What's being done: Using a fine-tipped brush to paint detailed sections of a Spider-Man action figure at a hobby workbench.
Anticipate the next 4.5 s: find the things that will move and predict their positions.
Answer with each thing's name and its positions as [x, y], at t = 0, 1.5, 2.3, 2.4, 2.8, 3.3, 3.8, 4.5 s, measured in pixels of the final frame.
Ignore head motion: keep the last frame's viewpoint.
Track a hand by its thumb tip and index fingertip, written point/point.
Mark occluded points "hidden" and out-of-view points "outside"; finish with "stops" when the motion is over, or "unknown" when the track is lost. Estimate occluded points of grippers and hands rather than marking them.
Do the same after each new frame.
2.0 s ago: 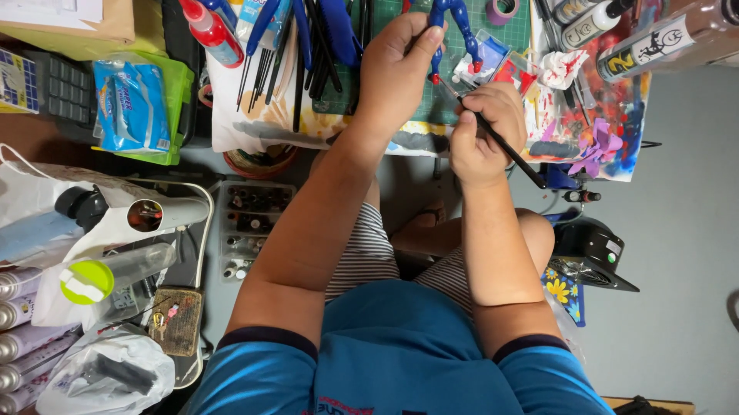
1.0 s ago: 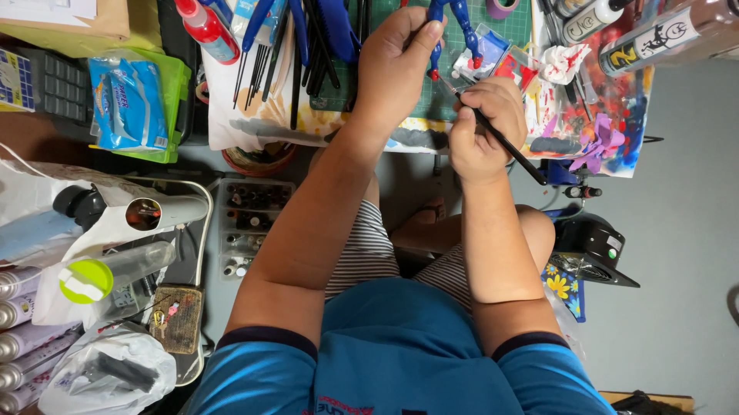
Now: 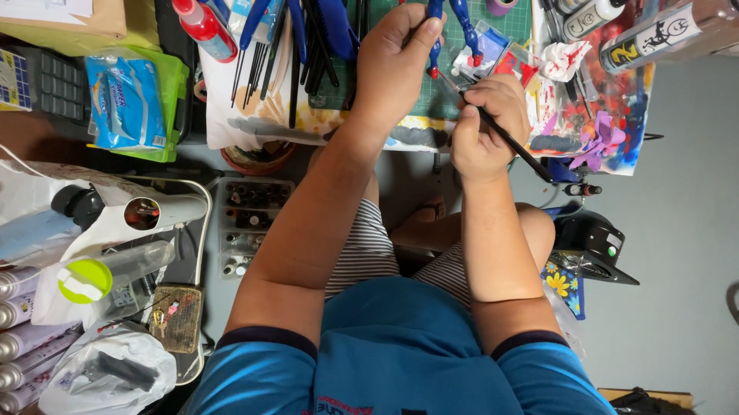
Spider-Man action figure: [455, 9] [460, 14] [459, 17] [459, 16] outside outside outside outside
black fine-tipped paintbrush: [495, 128] [496, 127] [495, 126] [497, 127] [557, 137] [590, 104] [572, 93] [562, 125]
left hand: [433, 23]/[437, 40] [432, 22]/[439, 34] [433, 23]/[435, 40] [433, 23]/[437, 38] [437, 23]/[438, 42] [436, 28]/[435, 29] [446, 28]/[441, 30] [449, 23]/[437, 21]
right hand: [474, 104]/[470, 97] [472, 100]/[467, 95] [472, 102]/[466, 95] [472, 103]/[468, 96] [542, 119]/[530, 112] [575, 84]/[576, 77] [541, 76]/[539, 76] [537, 92]/[544, 90]

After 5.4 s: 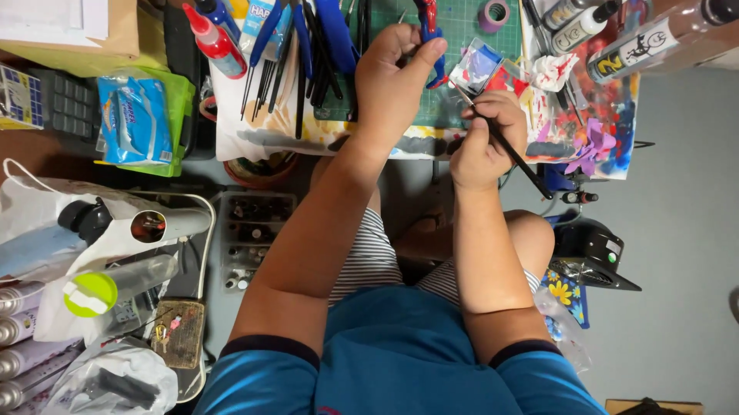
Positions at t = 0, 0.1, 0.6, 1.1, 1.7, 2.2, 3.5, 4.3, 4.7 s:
Spider-Man action figure: [428, 21] [428, 24] [432, 33] [433, 33] [432, 34] [432, 35] [430, 21] [431, 36] [431, 37]
black fine-tipped paintbrush: [500, 137] [496, 140] [488, 140] [487, 141] [489, 140] [490, 140] [558, 113] [497, 139] [495, 140]
left hand: [439, 44]/[430, 49] [436, 43]/[429, 49] [437, 43]/[415, 57] [437, 43]/[418, 56] [437, 42]/[416, 57] [436, 43]/[418, 59] [437, 47]/[426, 59] [437, 44]/[414, 65] [438, 45]/[424, 60]
right hand: [483, 113]/[478, 114] [478, 116]/[473, 114] [471, 113]/[466, 111] [466, 114]/[462, 111] [471, 113]/[466, 111] [472, 112]/[466, 111] [525, 103]/[516, 102] [477, 117]/[476, 116] [474, 115]/[473, 115]

